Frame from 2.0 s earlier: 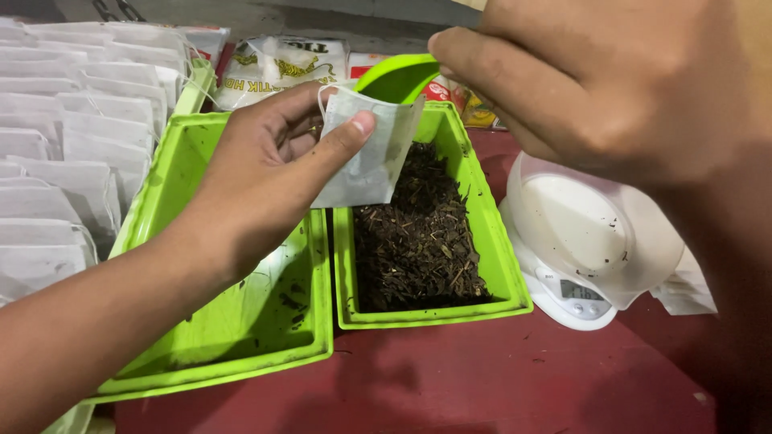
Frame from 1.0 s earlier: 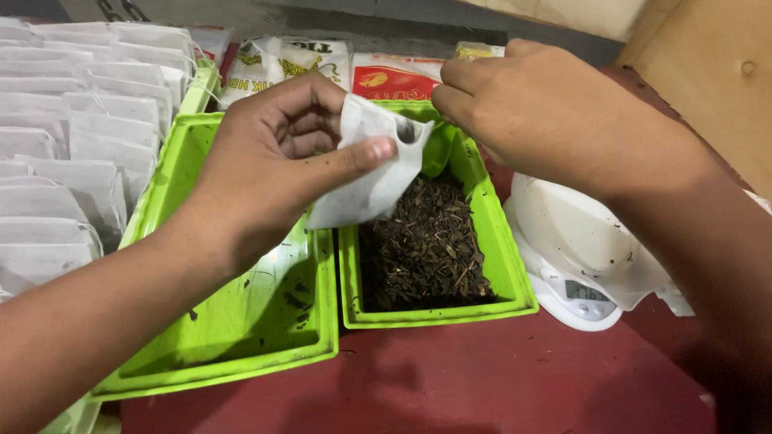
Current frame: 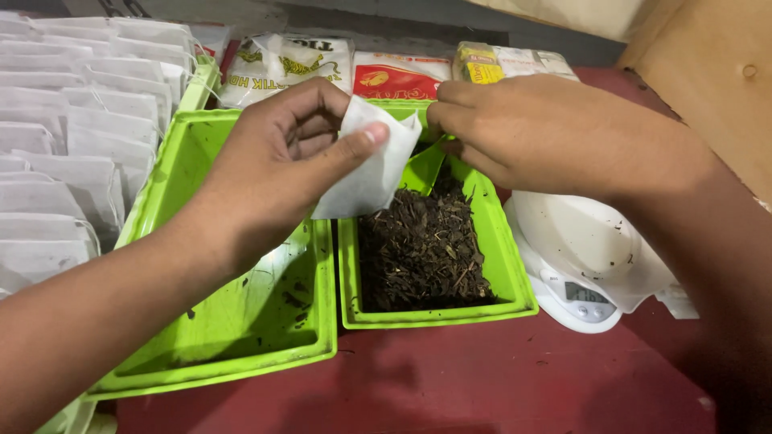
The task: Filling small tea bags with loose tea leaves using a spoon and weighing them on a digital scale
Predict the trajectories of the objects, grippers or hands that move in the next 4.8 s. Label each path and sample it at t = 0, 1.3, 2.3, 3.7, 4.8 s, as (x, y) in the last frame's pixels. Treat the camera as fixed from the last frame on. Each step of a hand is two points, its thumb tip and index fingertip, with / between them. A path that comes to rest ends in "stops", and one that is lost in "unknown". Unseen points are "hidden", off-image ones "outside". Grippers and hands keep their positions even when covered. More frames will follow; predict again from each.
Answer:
white drawstring tea bag: (367, 163) (381, 181) (405, 206) (396, 160) (389, 172)
green plastic spoon: (428, 163) (497, 115) (505, 86) (454, 55) (474, 96)
left hand: (380, 134)/(360, 133) (381, 132)/(402, 154) (411, 183)/(410, 182) (396, 137)/(401, 121) (408, 160)/(383, 146)
right hand: (466, 144)/(452, 134) (537, 94)/(526, 97) (553, 59)/(526, 50) (490, 36)/(488, 24) (511, 79)/(520, 73)

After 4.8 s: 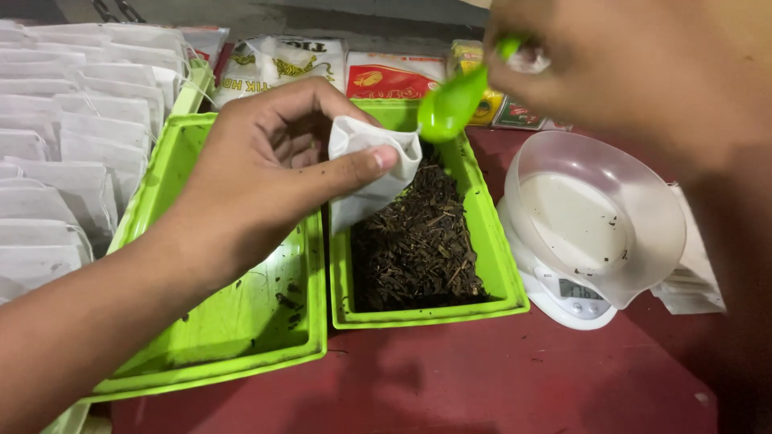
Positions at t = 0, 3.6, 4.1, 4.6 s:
white drawstring tea bag: (372, 172) (381, 162) (356, 140) (363, 157)
green plastic spoon: (461, 94) hidden (390, 52) (441, 81)
left hand: (389, 159)/(364, 147) (394, 175)/(402, 140) (338, 90)/(377, 104) (363, 118)/(338, 169)

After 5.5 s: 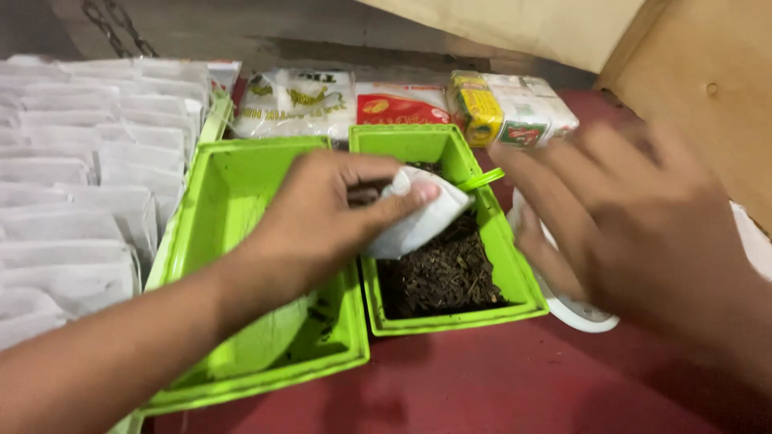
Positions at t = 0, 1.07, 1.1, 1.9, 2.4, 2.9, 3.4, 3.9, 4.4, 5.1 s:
white drawstring tea bag: (416, 215) (458, 238) (457, 241) (467, 234) (417, 194) (437, 180) (432, 195) (431, 196) (428, 179) (428, 179)
small tea stem: hidden hidden hidden hidden hidden (523, 220) (521, 220) (515, 227) (496, 246) (499, 253)
left hand: (431, 199)/(436, 204) (451, 239)/(448, 230) (451, 240)/(448, 230) (461, 236)/(471, 221) (418, 163)/(416, 176) (444, 161)/(435, 142) (413, 188)/(428, 156) (427, 195)/(443, 158) (502, 246)/(501, 228) (503, 249)/(495, 246)
right hand: (511, 213)/(497, 154) (540, 287)/(491, 238) (541, 287)/(491, 237) (536, 284)/(509, 226) (554, 246)/(534, 212) (558, 263)/(541, 225) (549, 265)/(536, 227) (547, 277)/(530, 229) (542, 312)/(507, 254) (539, 320)/(505, 262)

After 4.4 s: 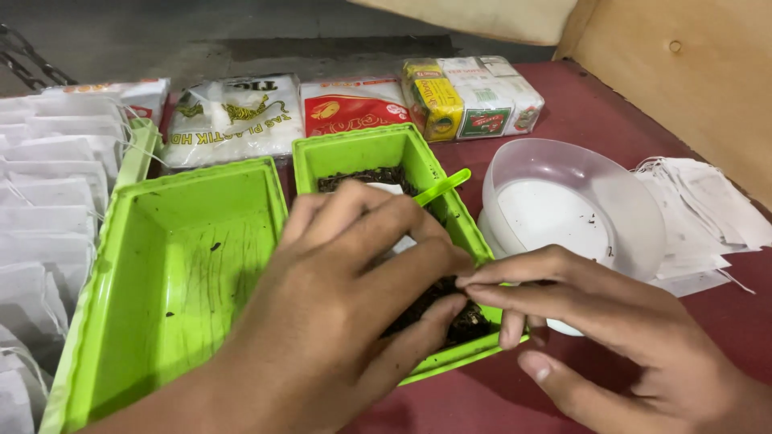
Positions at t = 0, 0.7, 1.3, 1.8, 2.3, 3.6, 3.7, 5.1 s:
left hand: (464, 289)/(459, 267) (465, 295)/(456, 288) (450, 289)/(444, 283) (444, 289)/(439, 284) (442, 281)/(439, 277) (445, 288)/(440, 281) (444, 287)/(442, 284) (446, 291)/(444, 287)
right hand: (524, 353)/(474, 289) (522, 358)/(473, 296) (522, 355)/(470, 282) (521, 353)/(472, 275) (524, 352)/(475, 271) (519, 363)/(475, 272) (520, 360)/(477, 268) (531, 355)/(492, 256)

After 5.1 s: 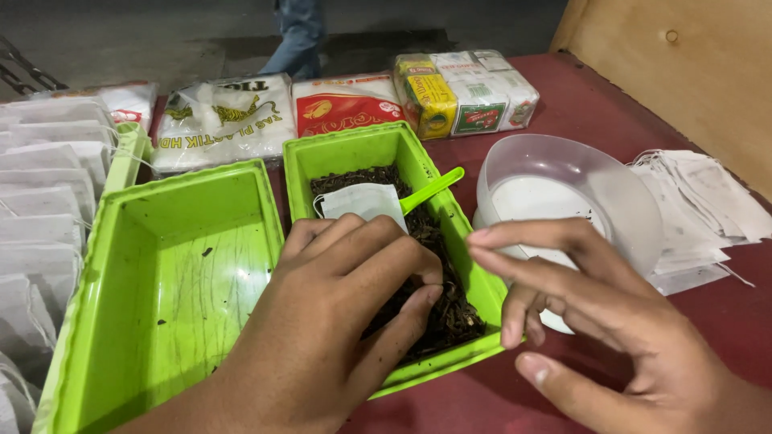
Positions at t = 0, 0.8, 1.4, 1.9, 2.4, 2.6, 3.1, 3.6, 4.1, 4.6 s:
white drawstring tea bag: (364, 205) (364, 205) (364, 205) (364, 205) (364, 205) (364, 205) (364, 205) (364, 205) (364, 205) (378, 228)
small tea stem: hidden (447, 284) (434, 272) (463, 300) (470, 312) (474, 320) hidden hidden hidden hidden
left hand: (433, 293)/(432, 289) (439, 289)/(435, 284) (422, 281)/(419, 276) (455, 292)/(448, 301) (462, 292)/(448, 317) (462, 302)/(449, 325) (433, 293)/(432, 291) (478, 316)/(491, 314) (476, 311)/(481, 327) (378, 243)/(381, 227)
right hand: (522, 356)/(481, 255) (514, 365)/(465, 288) (526, 338)/(484, 263) (479, 332)/(475, 282) (479, 317)/(476, 307) (479, 316)/(475, 317) (500, 291)/(504, 283) (493, 321)/(512, 311) (488, 330)/(508, 327) (511, 291)/(494, 271)

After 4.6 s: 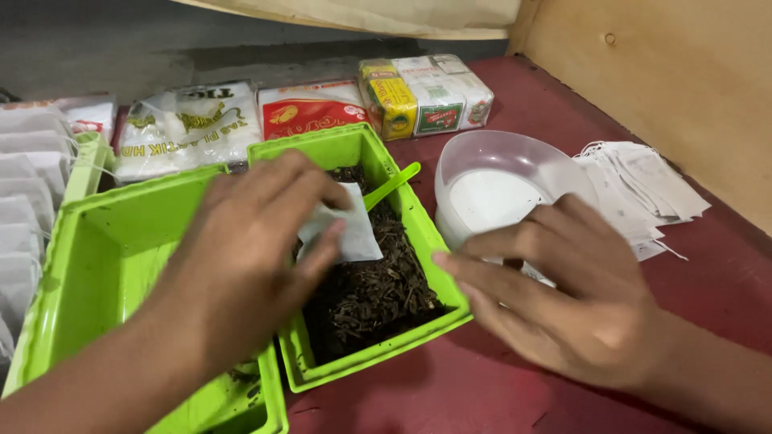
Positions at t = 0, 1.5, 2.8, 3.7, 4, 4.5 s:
white drawstring tea bag: (344, 224) (438, 107) (493, 186) stops
left hand: (340, 235)/(343, 221) (444, 91)/(436, 69) (482, 160)/(490, 136) (330, 234)/(325, 216) (329, 236)/(330, 215) (331, 238)/(336, 216)
right hand: (461, 270)/(441, 252) (618, 169)/(597, 155) (622, 211)/(544, 194) (627, 269)/(509, 207) (600, 258)/(498, 222) (613, 252)/(511, 197)

